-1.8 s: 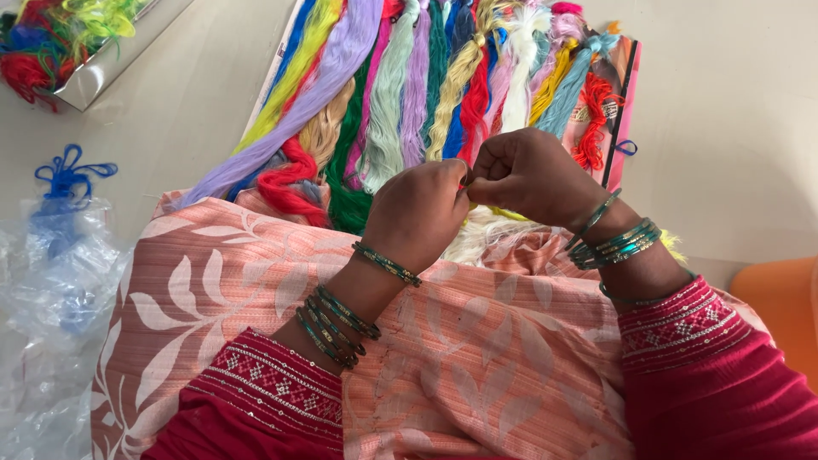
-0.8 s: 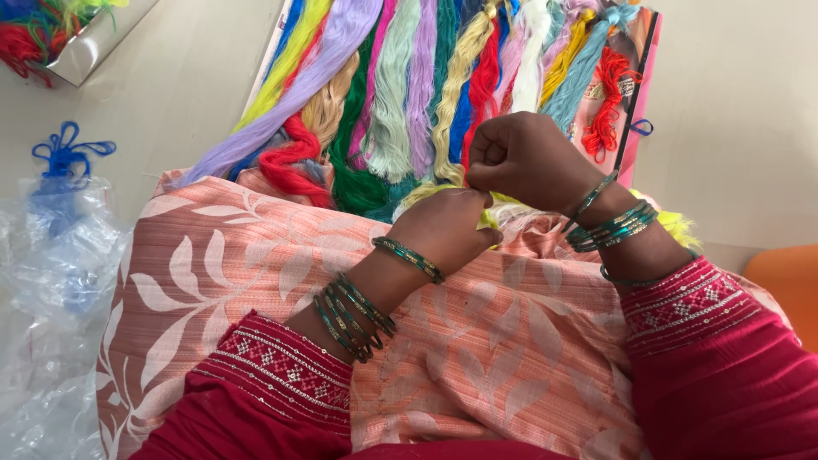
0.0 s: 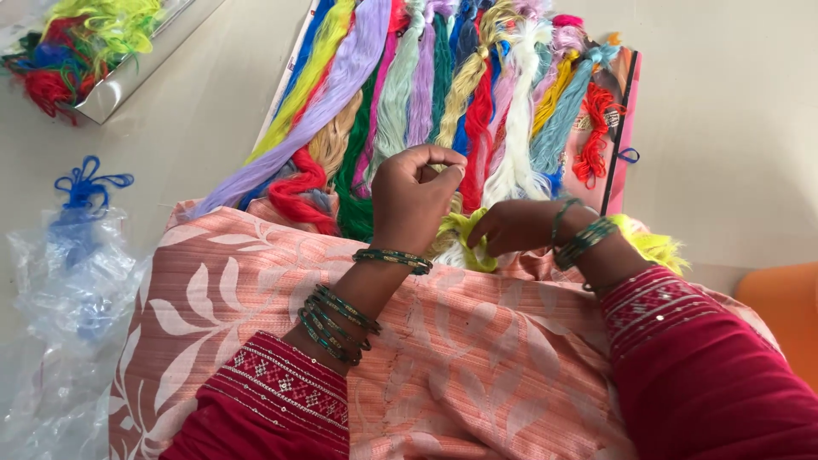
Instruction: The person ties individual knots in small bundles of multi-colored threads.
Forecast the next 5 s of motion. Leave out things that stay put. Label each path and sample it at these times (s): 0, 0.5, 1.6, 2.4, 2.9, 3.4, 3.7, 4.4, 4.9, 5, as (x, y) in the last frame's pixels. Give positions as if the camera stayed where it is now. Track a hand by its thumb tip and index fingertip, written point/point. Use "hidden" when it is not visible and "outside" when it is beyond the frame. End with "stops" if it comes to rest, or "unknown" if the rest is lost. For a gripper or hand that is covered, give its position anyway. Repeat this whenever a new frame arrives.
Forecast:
neon yellow-green thread bundle: (470, 230) (483, 203) (465, 171) (475, 172) (475, 171) (477, 171) (479, 174) (471, 182) stops
left hand: (460, 168)/(462, 164) (455, 175)/(462, 162) (453, 170)/(472, 181) (472, 172)/(468, 158) (469, 169)/(464, 168) (473, 171)/(469, 175) (477, 167)/(474, 182) (468, 165)/(478, 181) stops
right hand: (493, 250)/(473, 246) (493, 192)/(475, 186) (465, 180)/(467, 168) (482, 162)/(476, 157) (484, 159)/(474, 154) (482, 155)/(469, 162) (484, 156)/(467, 163) (476, 157)/(465, 166) stops

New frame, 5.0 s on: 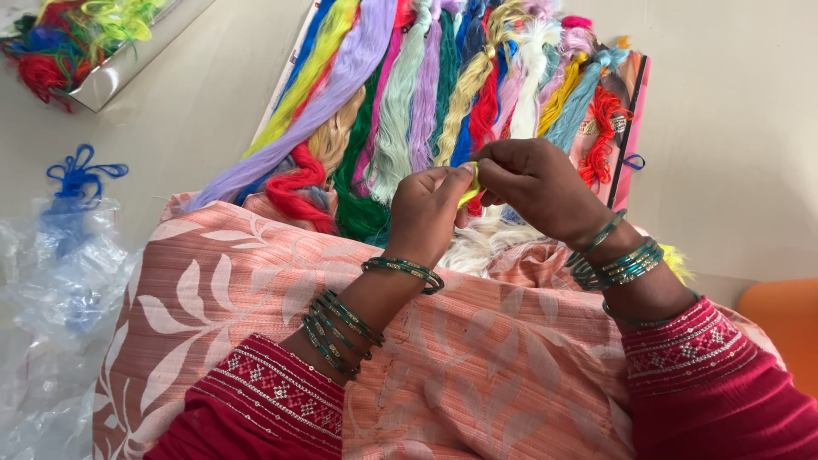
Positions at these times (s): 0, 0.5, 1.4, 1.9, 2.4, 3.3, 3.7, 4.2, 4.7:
neon yellow-green thread bundle: (470, 187) (470, 182) (465, 183) (466, 195) (508, 270) (487, 180) (485, 203) (479, 199) (476, 178)
left hand: (469, 167)/(479, 184) (467, 168)/(474, 187) (458, 174)/(471, 191) (470, 192)/(480, 204) (517, 288)/(505, 256) (448, 155)/(479, 183) (465, 155)/(478, 199) (473, 157)/(484, 213) (462, 160)/(458, 169)
right hand: (478, 163)/(468, 175) (477, 162)/(464, 169) (471, 166)/(461, 170) (467, 179)/(456, 184) (441, 203)/(438, 215) (510, 139)/(480, 136) (502, 165)/(487, 158) (484, 173)/(470, 159) (483, 171)/(489, 137)

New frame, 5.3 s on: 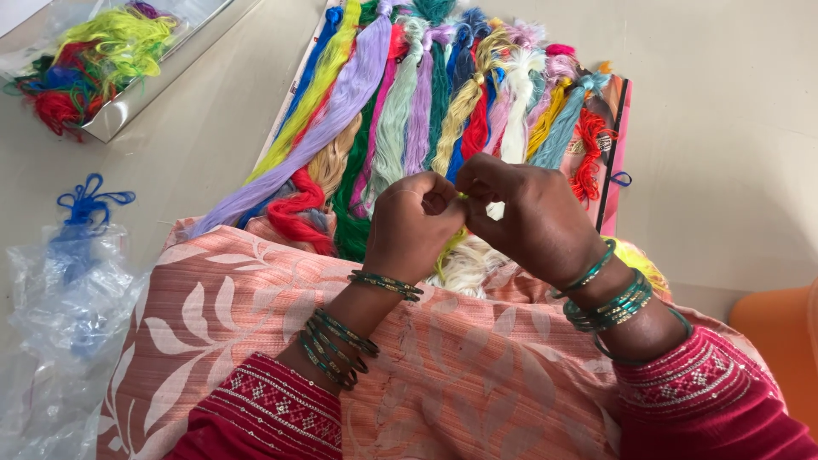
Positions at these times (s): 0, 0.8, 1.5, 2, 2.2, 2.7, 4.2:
neon yellow-green thread bundle: (460, 215) (453, 239) (452, 229) (449, 235) (450, 241) (455, 250) (477, 219)
left hand: (463, 202)/(452, 204) (461, 212)/(451, 218) (456, 198)/(447, 212) (456, 199)/(444, 216) (459, 204)/(446, 217) (466, 216)/(451, 226) (463, 203)/(456, 219)
right hand: (466, 210)/(463, 186) (467, 228)/(459, 205) (466, 221)/(456, 199) (464, 223)/(450, 202) (464, 225)/(451, 203) (461, 233)/(451, 211) (487, 197)/(485, 188)

